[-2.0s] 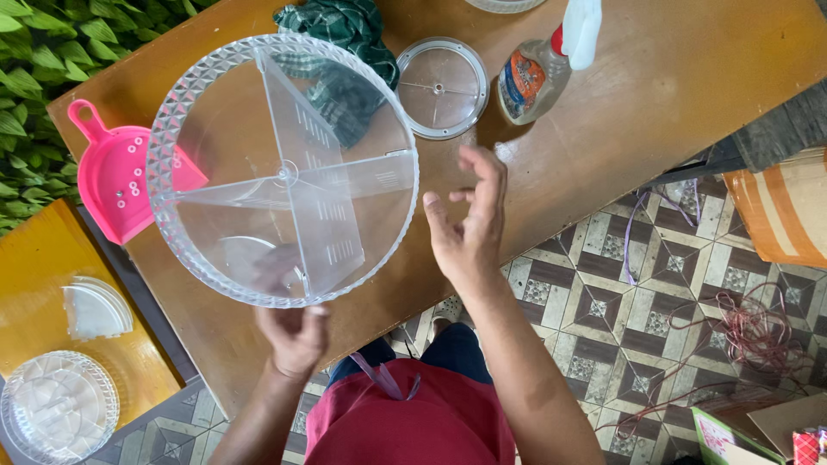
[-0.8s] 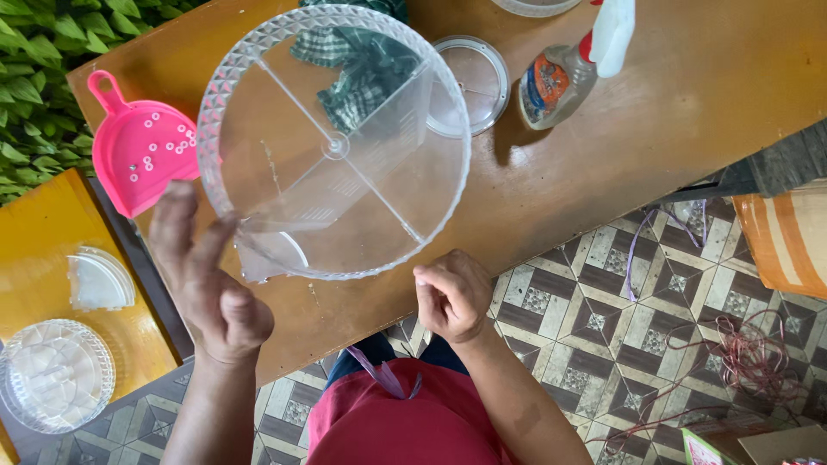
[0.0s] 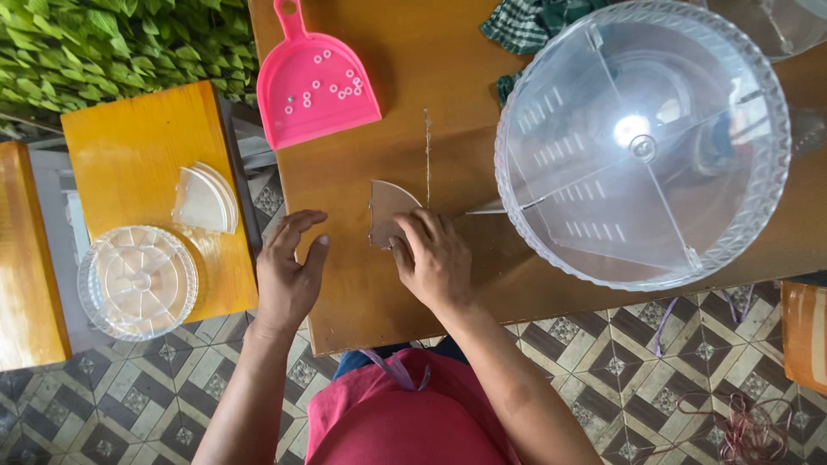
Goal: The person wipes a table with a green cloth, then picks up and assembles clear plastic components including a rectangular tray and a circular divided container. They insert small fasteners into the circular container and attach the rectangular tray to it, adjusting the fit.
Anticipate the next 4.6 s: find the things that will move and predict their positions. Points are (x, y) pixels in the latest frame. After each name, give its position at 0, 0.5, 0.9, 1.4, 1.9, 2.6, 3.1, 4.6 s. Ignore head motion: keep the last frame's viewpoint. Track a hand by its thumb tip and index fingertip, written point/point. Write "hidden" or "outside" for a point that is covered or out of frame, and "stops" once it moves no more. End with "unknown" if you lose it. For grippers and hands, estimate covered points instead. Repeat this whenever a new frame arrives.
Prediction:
pink dustpan: (314, 88) (314, 88) (314, 88) (314, 88) (314, 88) (327, 149) (331, 149) (385, 160)
left hand: (321, 241)/(320, 218) (374, 235)/(377, 215) (384, 243)/(385, 227) (343, 259)/(341, 246) (317, 261)/(314, 245) (296, 229)/(297, 214) (297, 227)/(299, 211) (531, 296)/(512, 278)
right hand: (395, 238)/(399, 219) (439, 260)/(439, 250) (451, 280)/(448, 270) (378, 261)/(380, 237) (335, 193)/(343, 144) (340, 194)/(347, 179) (333, 174)/(342, 171) (654, 341)/(686, 340)

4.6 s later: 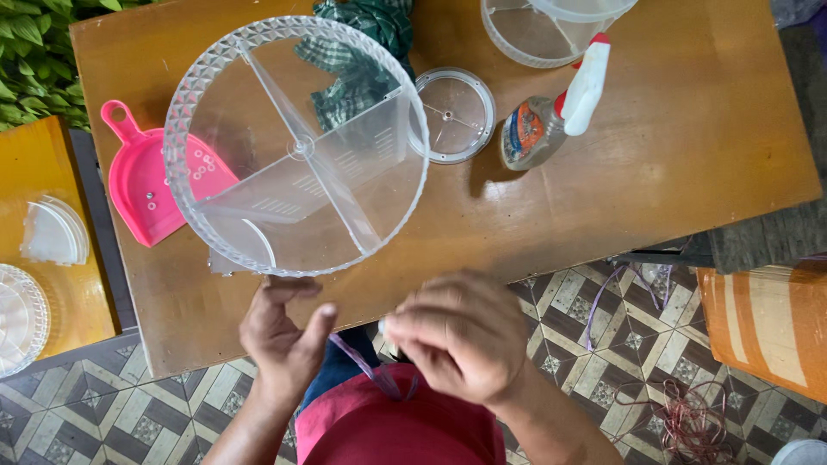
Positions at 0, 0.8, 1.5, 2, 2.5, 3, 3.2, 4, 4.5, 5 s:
clear round organizer tray with cross dividers: (305, 155) (328, 159) (347, 147) (349, 141) (342, 142) (342, 142) (342, 142) (342, 142) (324, 145) (338, 129)
small white plastic foot peg: (385, 327) hidden hidden hidden hidden (361, 236) (361, 236) (361, 236) (338, 244) (307, 218)
left hand: (337, 296)/(310, 280) (357, 276)/(335, 228) (364, 271)/(349, 239) (364, 276)/(348, 260) (349, 294)/(319, 269) (221, 263)/(213, 249) (187, 274)/(180, 267) (193, 269)/(191, 259) (365, 298)/(322, 213) (336, 240)/(334, 191)
right hand: (379, 325)/(392, 319) (351, 242)/(353, 239) (361, 276)/(365, 250) (357, 274)/(364, 259) (355, 278)/(359, 274) (246, 306)/(237, 293) (225, 250)/(225, 240) (204, 261)/(203, 256) (467, 251)/(469, 245) (432, 207)/(437, 204)

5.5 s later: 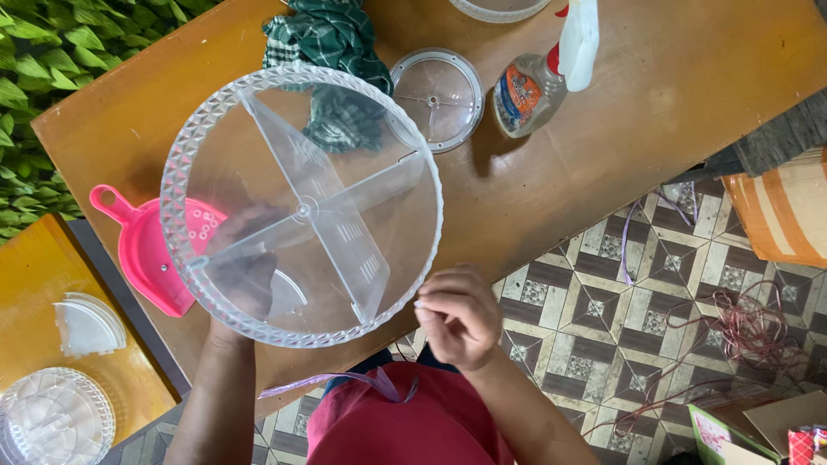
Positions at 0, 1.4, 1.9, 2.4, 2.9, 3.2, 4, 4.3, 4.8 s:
clear round organizer tray with cross dividers: (308, 209) (333, 196) (332, 203) (311, 215) (312, 199) (305, 212) (363, 197) stops
small white plastic foot peg: (198, 262) (227, 245) (222, 257) (198, 269) (226, 112) (228, 114) hidden hidden hidden
small white plastic foot peg: hidden hidden hidden (359, 318) (217, 275) (203, 276) (266, 260) stops
left hand: (272, 258)/(262, 218) (367, 323)/(358, 299) (357, 329)/(355, 329) (409, 307)/(349, 263) (303, 272)/(305, 238) (295, 259)/(289, 234) (210, 359)/(208, 346) (205, 361)/(201, 347) (224, 338)/(215, 322)
right hand: (412, 299)/(419, 297) (369, 320)/(369, 304) (372, 326)/(376, 320) (418, 202)/(422, 144) (398, 263)/(392, 246) (379, 290)/(395, 269) (230, 279)/(219, 267) (243, 249)/(233, 242) (214, 315)/(221, 309)

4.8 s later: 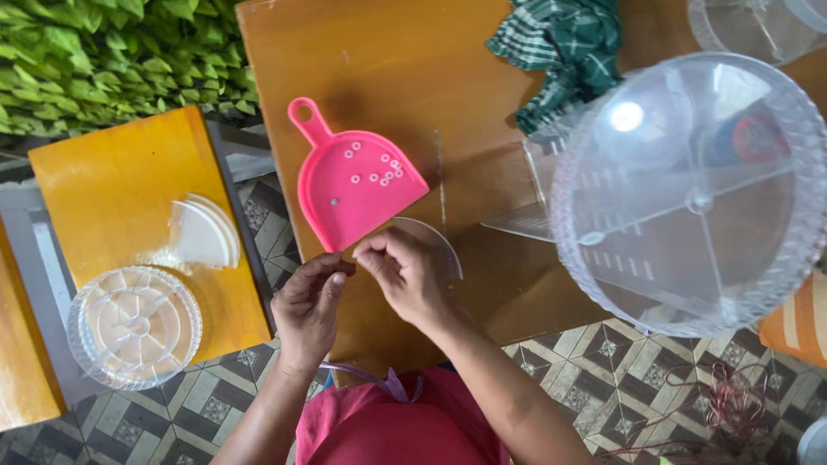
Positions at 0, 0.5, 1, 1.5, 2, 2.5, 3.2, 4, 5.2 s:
clear round organizer tray with cross dividers: (672, 204) (672, 204) (672, 204) (690, 207) (732, 204) (749, 207) (617, 201) (690, 207) (690, 207)
small white plastic foot peg: hidden (652, 87) (652, 87) (687, 84) (741, 84) (771, 90) (641, 73) (784, 182) (784, 182)
small white plastic foot peg: (591, 238) (591, 238) (591, 238) (602, 243) (617, 238) (607, 236) (465, 201) (598, 63) (598, 63)
small white plastic foot peg: hidden (549, 322) outside hidden hidden hidden (687, 336) (603, 233) (603, 233)
left hand: (340, 278)/(337, 260) (453, 301)/(457, 296) (608, 368)/(605, 335) (638, 342)/(646, 292) (624, 328)/(642, 303) (598, 317)/(615, 314) (557, 296)/(548, 244) (444, 240)/(443, 212) (365, 297)/(365, 290)
right hand: (358, 256)/(362, 252) (476, 313)/(477, 304) (704, 336)/(735, 334) (668, 317)/(676, 309) (649, 327)/(680, 307) (649, 324)/(668, 318) (640, 200)/(646, 189) (555, 330)/(575, 338) (378, 292)/(382, 290)

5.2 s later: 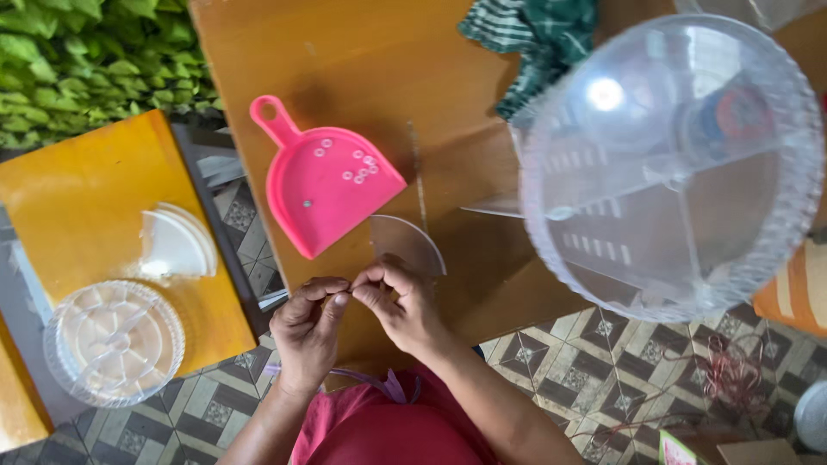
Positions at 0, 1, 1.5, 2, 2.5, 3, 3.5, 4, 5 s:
clear round organizer tray with cross dividers: (653, 181) (653, 181) (646, 150) (637, 158) (619, 163) (500, 150) (483, 166) (507, 169) (514, 196)
small white plastic foot peg: (744, 142) (744, 142) (763, 110) (769, 120) (766, 134) (643, 114) (620, 150) hidden hidden
small white plastic foot peg: (549, 33) (549, 33) (554, 14) (558, 22) (558, 30) (466, 19) (464, 35) hidden hidden
small white plastic foot peg: (562, 212) (562, 212) (558, 193) (565, 201) (560, 209) (407, 191) (404, 192) hidden hidden
small white plastic foot peg: hidden hidden (645, 264) (593, 266) (556, 267) (527, 267) (511, 290) hidden hidden
left hand: (342, 295)/(341, 288) (615, 320)/(617, 270) (602, 289)/(619, 249) (603, 291)/(633, 257) (603, 296)/(620, 294) (483, 280)/(444, 252) (442, 204)/(440, 195) (450, 199)/(436, 177) (466, 205)/(471, 193)
right hand: (353, 289)/(357, 286) (641, 273)/(655, 262) (642, 262)/(651, 250) (632, 292)/(661, 269) (638, 299)/(643, 287) (668, 241)/(717, 225) (598, 183)/(621, 166) (656, 256)/(670, 256) (629, 217)/(626, 205)

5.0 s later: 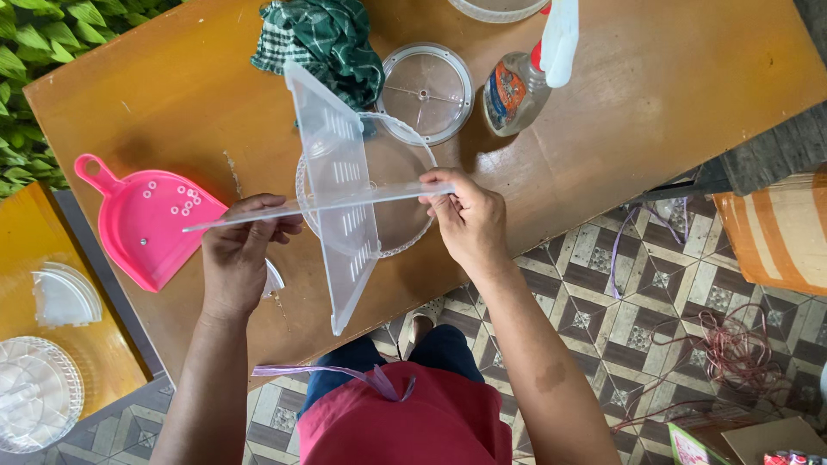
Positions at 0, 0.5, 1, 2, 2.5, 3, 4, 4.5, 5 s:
clear round organizer tray with cross dividers: (351, 194) (396, 183) (424, 177) (405, 214) (422, 212) (420, 205) (406, 203) stops
clear quarter-circle shelf: (269, 279) (269, 279) (258, 263) (396, 274) (413, 266) (423, 256) (424, 243) (431, 259) (407, 251)
left hand: (269, 211)/(281, 199) (185, 254)/(188, 244) (218, 291)/(216, 280) (363, 278)/(362, 263) (390, 284)/(387, 269) (384, 293)/(388, 268) (182, 203)/(178, 195) (254, 224)/(253, 220) (382, 232)/(381, 218)
right hand: (428, 186)/(426, 176) (436, 277)/(450, 267) (275, 262)/(282, 235) (408, 289)/(421, 281) (429, 276)/(441, 268) (438, 270)/(436, 263) (312, 299)/(309, 301) (444, 280)/(498, 270) (430, 250)/(460, 230)

